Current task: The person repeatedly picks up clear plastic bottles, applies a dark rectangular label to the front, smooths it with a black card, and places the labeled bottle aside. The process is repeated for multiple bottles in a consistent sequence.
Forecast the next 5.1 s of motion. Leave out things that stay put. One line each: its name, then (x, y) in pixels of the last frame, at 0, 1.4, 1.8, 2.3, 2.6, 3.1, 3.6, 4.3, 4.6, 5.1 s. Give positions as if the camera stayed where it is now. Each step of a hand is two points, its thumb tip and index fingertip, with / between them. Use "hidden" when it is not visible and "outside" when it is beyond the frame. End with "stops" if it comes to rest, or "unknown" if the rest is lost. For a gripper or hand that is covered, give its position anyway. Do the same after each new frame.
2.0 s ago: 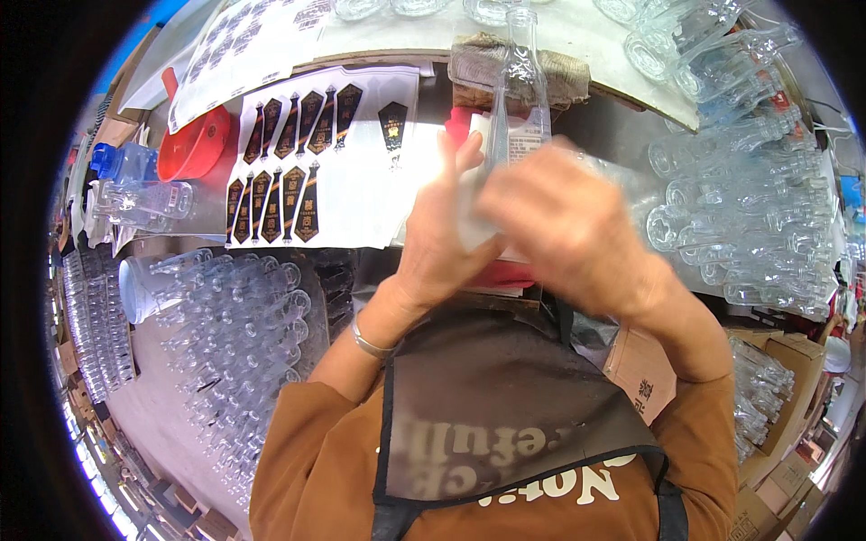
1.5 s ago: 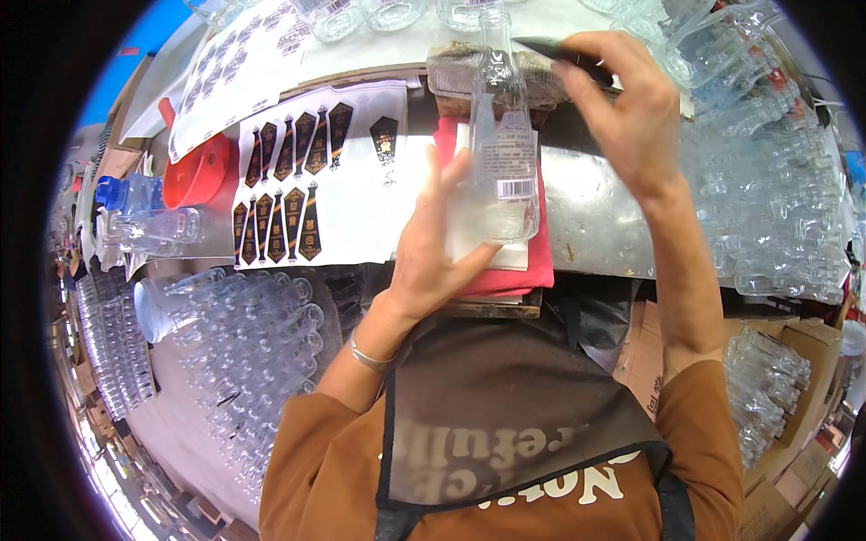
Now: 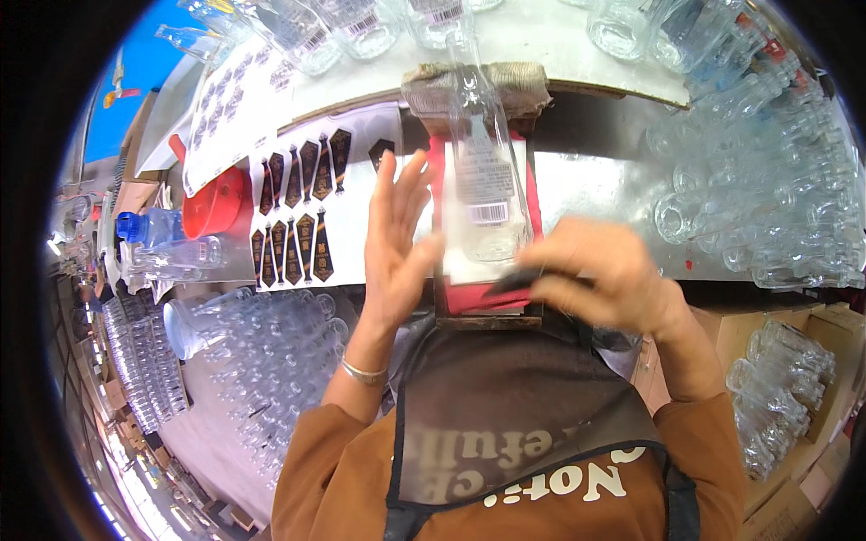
black smoothing card: (521, 280) outside (738, 110) hidden hidden hidden (596, 278) (592, 275) (616, 280) (607, 285)
clear bottle with barcode label: (483, 169) (521, 8) stops
clear bottle: (621, 24) outside (620, 66) (496, 171) (480, 172) (484, 166) stops
dark tie-shaped label: (380, 153) (380, 153) (380, 153) (380, 153) (380, 153) (380, 153) (380, 153) (359, 227) (371, 260) (491, 172)
left hand: (444, 229)/(396, 152) (472, 220)/(445, 152) (511, 225)/(464, 124) (469, 198)/(427, 138) (466, 225)/(430, 153) (485, 237)/(451, 174) (380, 255)/(363, 222) (409, 279)/(395, 238) (381, 282)/(384, 269) (488, 221)/(510, 200)

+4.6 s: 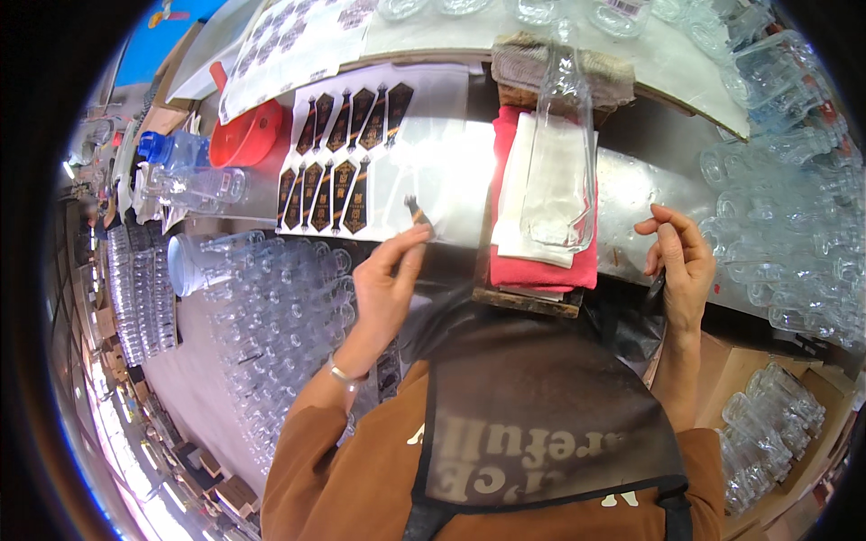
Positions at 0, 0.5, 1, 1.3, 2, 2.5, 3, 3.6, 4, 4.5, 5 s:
black smoothing card: (655, 287) (647, 289) (608, 211) (604, 208) (607, 287) (606, 283) (605, 281) (606, 285) (623, 266) (647, 188) (608, 78)
dark tie-shaped label: (419, 216) (594, 148) (580, 168) (582, 165) (572, 165) (570, 167) (572, 167) (574, 168) (580, 163) (590, 155) (585, 153)
left hand: (418, 244)/(423, 231) (555, 201)/(585, 184) (564, 173)/(570, 100) (564, 171)/(564, 95) (539, 196)/(522, 131) (544, 195)/(528, 131) (541, 194)/(527, 132) (538, 194)/(525, 133) (540, 171)/(521, 104) (560, 159)/(563, 93) (562, 161)/(528, 70)
right hand: (661, 224)/(650, 207) (652, 217)/(640, 200) (576, 111)/(568, 114) (574, 105)/(565, 113) (580, 196)/(580, 169) (579, 196)/(580, 166) (582, 194)/(578, 166) (581, 200)/(577, 167) (595, 185)/(583, 165) (669, 150)/(639, 145) (618, 63)/(605, 34)

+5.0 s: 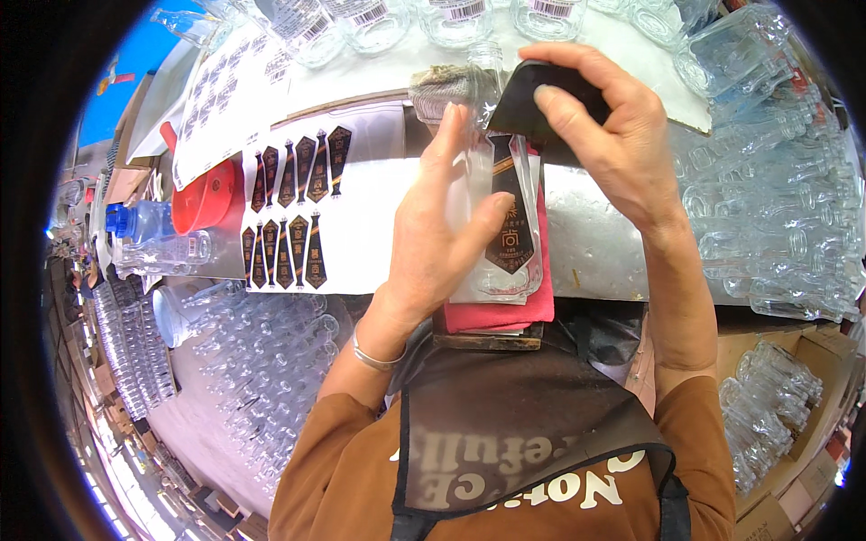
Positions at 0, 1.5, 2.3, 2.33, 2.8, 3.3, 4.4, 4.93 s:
black smoothing card: (539, 103) (574, 199) (576, 277) (576, 279) (567, 293) (599, 227) (491, 276) (564, 152)
left hand: (501, 200)/(452, 107) (470, 109)/(499, 138) (460, 159)/(477, 149) (461, 157)/(478, 150) (483, 132)/(496, 140) (480, 132)/(495, 134) (511, 289)/(444, 170) (513, 293)/(440, 175)
right hand: (548, 83)/(531, 50) (512, 110)/(514, 153) (533, 195)/(527, 200) (533, 203)/(527, 202) (517, 226)/(528, 196) (603, 158)/(567, 161) (534, 259)/(504, 242) (537, 155)/(524, 124)

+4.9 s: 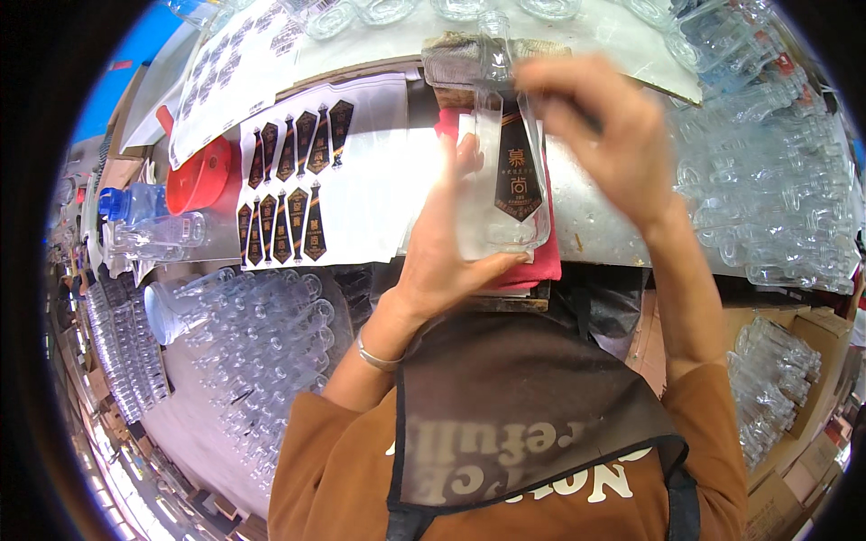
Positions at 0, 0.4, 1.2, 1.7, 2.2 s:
black smoothing card: (568, 108) (550, 115) (540, 73) (489, 198) (548, 113)
dark tie-shaped label: (516, 162) (512, 165) (524, 155) (516, 138) (515, 161)
left hand: (518, 255)/(447, 134) (512, 253)/(448, 136) (526, 240)/(463, 133) (527, 250)/(463, 138) (517, 251)/(466, 146)
right hand: (542, 112)/(531, 82) (560, 162)/(551, 135) (556, 55)/(544, 19) (534, 202)/(502, 182) (560, 152)/(545, 120)

